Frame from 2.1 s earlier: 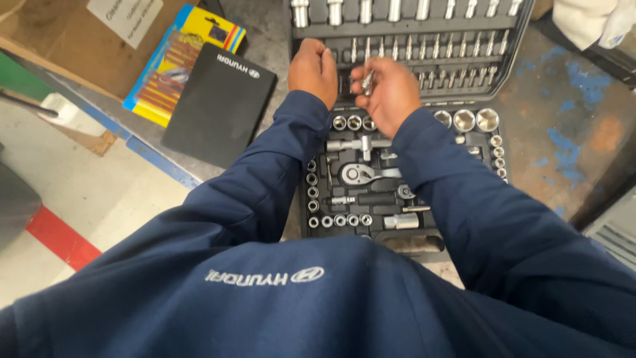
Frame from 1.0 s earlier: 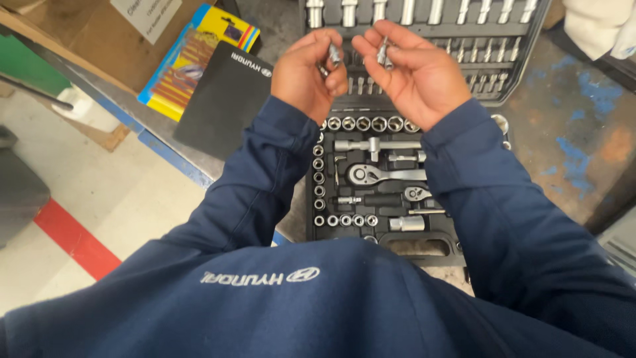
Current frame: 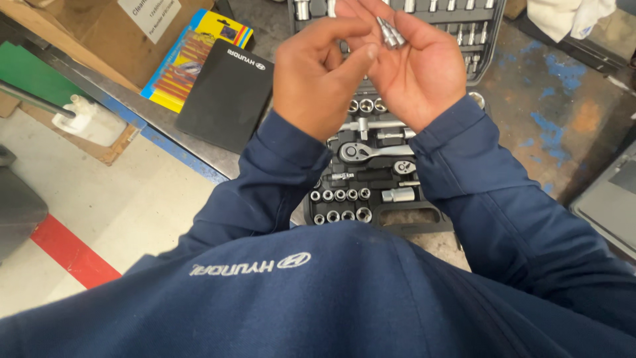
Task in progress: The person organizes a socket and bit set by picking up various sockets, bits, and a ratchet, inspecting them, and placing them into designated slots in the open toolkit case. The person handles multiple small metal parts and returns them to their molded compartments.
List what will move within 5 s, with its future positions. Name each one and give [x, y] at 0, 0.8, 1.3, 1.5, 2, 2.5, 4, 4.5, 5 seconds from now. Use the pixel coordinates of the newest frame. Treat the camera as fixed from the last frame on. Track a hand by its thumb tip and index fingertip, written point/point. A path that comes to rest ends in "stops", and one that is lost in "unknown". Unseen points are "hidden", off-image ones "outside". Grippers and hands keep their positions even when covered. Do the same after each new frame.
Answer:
small chrome bit socket: hidden hidden hidden hidden hidden hidden [325, 125] [323, 121] [324, 98]
small chrome bit socket: hidden hidden hidden hidden hidden hidden [317, 85] [315, 84] [355, 107]
small chrome bit socket: [386, 35] [356, 49] [353, 90] [355, 81] [359, 75] [366, 86] hidden [370, 117] hidden
small chrome bit socket: [395, 33] [380, 63] [383, 90] [391, 75] hidden hidden hidden [376, 137] [378, 114]
left hand: [368, 55]/[364, 38] [352, 56]/[354, 43] [351, 104]/[349, 89] [352, 94]/[348, 82] [357, 91]/[352, 68] [350, 92]/[364, 102] [305, 85]/[329, 99] [308, 88]/[323, 98] [348, 105]/[352, 113]
right hand: [402, 11]/outside [399, 35]/[349, 24] [365, 86]/[360, 84] [371, 75]/[367, 75] [381, 64]/[372, 75] [380, 71]/[373, 78] [343, 130]/[347, 128] [374, 110]/[365, 121] [361, 93]/[353, 104]

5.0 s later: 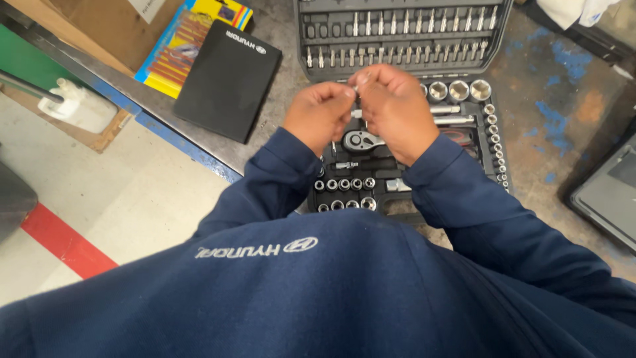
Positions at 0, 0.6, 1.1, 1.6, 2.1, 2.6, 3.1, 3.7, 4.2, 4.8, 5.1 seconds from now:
small chrome bit socket: [323, 84] [324, 52] [343, 44] [352, 57] [309, 39] [286, 12] hidden hidden [300, 17] [299, 14] [300, 4]
small chrome bit socket: [356, 92] [369, 53] [365, 47] [365, 50] [374, 65] [367, 61] [364, 66] [362, 68] [359, 68] [361, 58] [363, 48]
small chrome bit socket: [380, 100] [382, 75] [402, 57] [409, 62] [411, 71] [402, 63] [403, 65] [399, 66] [396, 66] [399, 56] [390, 52]
left hand: [348, 91]/[353, 99] [323, 57]/[326, 32] [349, 61]/[348, 31] [360, 71]/[356, 48] [315, 44]/[309, 37] [302, 12]/[300, 11] [300, 10]/outside [297, 9]/[287, 0] [301, 19]/[299, 4] [300, 18]/[298, 11] [303, 33]/[291, 21]
right hand: [362, 77]/[354, 89] [387, 41]/[368, 45] [374, 49]/[365, 44] [365, 54]/[372, 66] [377, 55]/[378, 68] [371, 57]/[372, 70] [371, 54]/[370, 66] [367, 58]/[366, 68] [364, 57]/[364, 68] [369, 47]/[367, 61] [374, 38]/[363, 43]

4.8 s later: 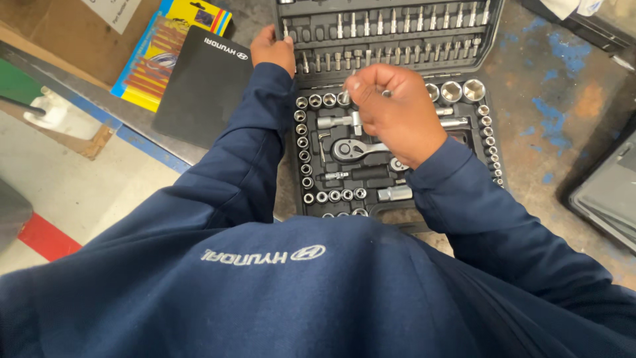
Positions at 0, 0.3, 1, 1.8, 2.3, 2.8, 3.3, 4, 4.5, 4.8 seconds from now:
small chrome bit socket: [347, 93] [349, 80] [324, 67] [302, 30] [303, 34] [295, 27] [295, 27] [302, 27] stops
small chrome bit socket: hidden hidden hidden hidden hidden [347, 51] [318, 34] [330, 34] stops
small chrome bit socket: [386, 93] [377, 86] [360, 73] hidden hidden hidden hidden hidden hidden hidden
left hand: [288, 37]/[286, 29] [290, 57]/[276, 46] [333, 79]/[320, 57] [296, 36]/[289, 21] [301, 32]/[299, 35] [302, 28]/[284, 24] [284, 45]/[268, 36] [305, 29]/[297, 27] [301, 33]/[297, 30] [311, 31]/[310, 29]
right hand: [353, 86]/[353, 99] [359, 73]/[349, 77] [328, 74]/[330, 67] [300, 38]/[311, 26] [305, 42]/[319, 41] [347, 37]/[338, 44] [324, 45]/[323, 37] [330, 33]/[333, 28] [333, 38]/[337, 36] [331, 39]/[336, 36]

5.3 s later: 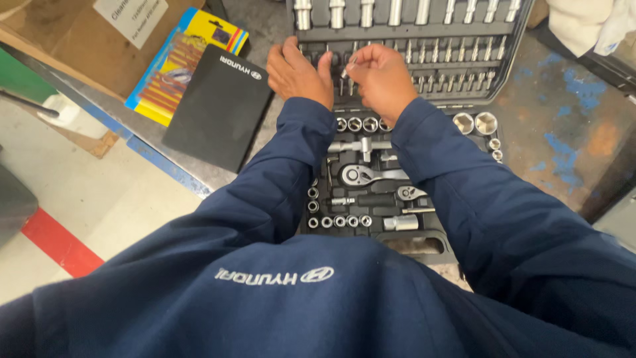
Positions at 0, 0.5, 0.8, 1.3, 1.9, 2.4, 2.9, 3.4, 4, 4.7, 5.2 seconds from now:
small chrome bit socket: [348, 70] [342, 77] [336, 70] [325, 58] [313, 44] [312, 58] [315, 58] [322, 59] [321, 57] [315, 55] [315, 55]
small chrome bit socket: hidden hidden hidden hidden hidden hidden hidden hidden hidden [355, 69] [346, 57]
left hand: [330, 54]/[297, 34] [329, 53]/[309, 45] [330, 52]/[311, 47] [331, 57]/[317, 53] [305, 55]/[307, 53] [320, 56]/[315, 45] [316, 52]/[299, 38] [319, 61]/[318, 47] [322, 61]/[316, 50] [323, 56]/[300, 41] [345, 67]/[293, 31]
right hand: [349, 65]/[353, 64] [346, 74]/[348, 70] [336, 73]/[340, 76] [334, 68]/[346, 77] [325, 48]/[324, 47] [321, 47]/[323, 39] [321, 75]/[323, 68] [324, 65]/[327, 64] [327, 70]/[327, 73] [359, 65]/[362, 55] [348, 54]/[353, 48]

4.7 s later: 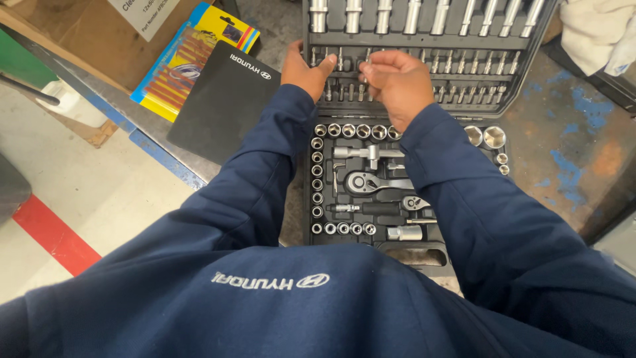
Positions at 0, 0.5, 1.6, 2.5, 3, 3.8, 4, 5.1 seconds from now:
small chrome bit socket: [364, 74] [354, 61] stops
short chrome bit socket: hidden hidden hidden [308, 93] [317, 92] [313, 82] [314, 81] [319, 75]
left hand: [332, 58]/[310, 42] [353, 71]/[303, 32] [347, 63]/[296, 44] [309, 105]/[304, 94] [308, 91]/[313, 76] [318, 88]/[312, 83] [320, 83]/[313, 86] [304, 67]/[298, 66]
right hand: [368, 69]/[371, 59] [357, 58]/[363, 52] [385, 68]/[390, 65] [360, 106]/[360, 91] [400, 116]/[398, 113] [393, 121]/[390, 112] stops

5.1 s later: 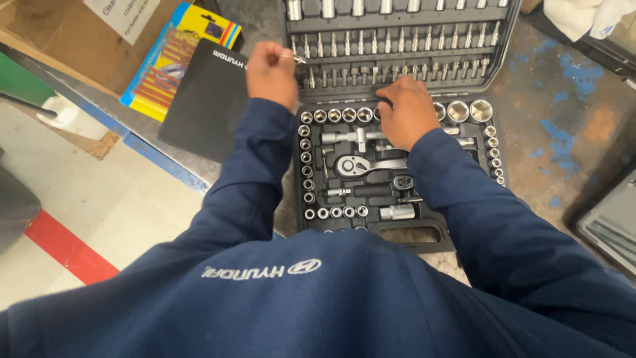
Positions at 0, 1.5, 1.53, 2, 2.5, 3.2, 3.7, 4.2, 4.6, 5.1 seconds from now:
short chrome bit socket: [299, 60] hidden hidden hidden [298, 112] [311, 74] [310, 86] [318, 108] [308, 106] [299, 91]
short chrome bit socket: [312, 79] hidden hidden [315, 74] [329, 44] [337, 67] [337, 87] [333, 93] [330, 93] [315, 88]
left hand: [283, 52]/[277, 52] [306, 72]/[302, 70] [306, 68]/[302, 67] [310, 78]/[309, 82] [289, 81]/[296, 78] [309, 75]/[309, 67] [311, 91]/[312, 81] [317, 112]/[317, 102] [311, 111]/[307, 105] [297, 87]/[292, 80]
right hand: [381, 102]/[379, 91] [328, 72]/[329, 66] [328, 72]/[330, 66] [318, 85]/[312, 77] [343, 50]/[332, 33] [344, 71]/[339, 61] [343, 93]/[338, 82] [336, 101]/[335, 92] [334, 101]/[334, 93] [314, 83]/[313, 76]

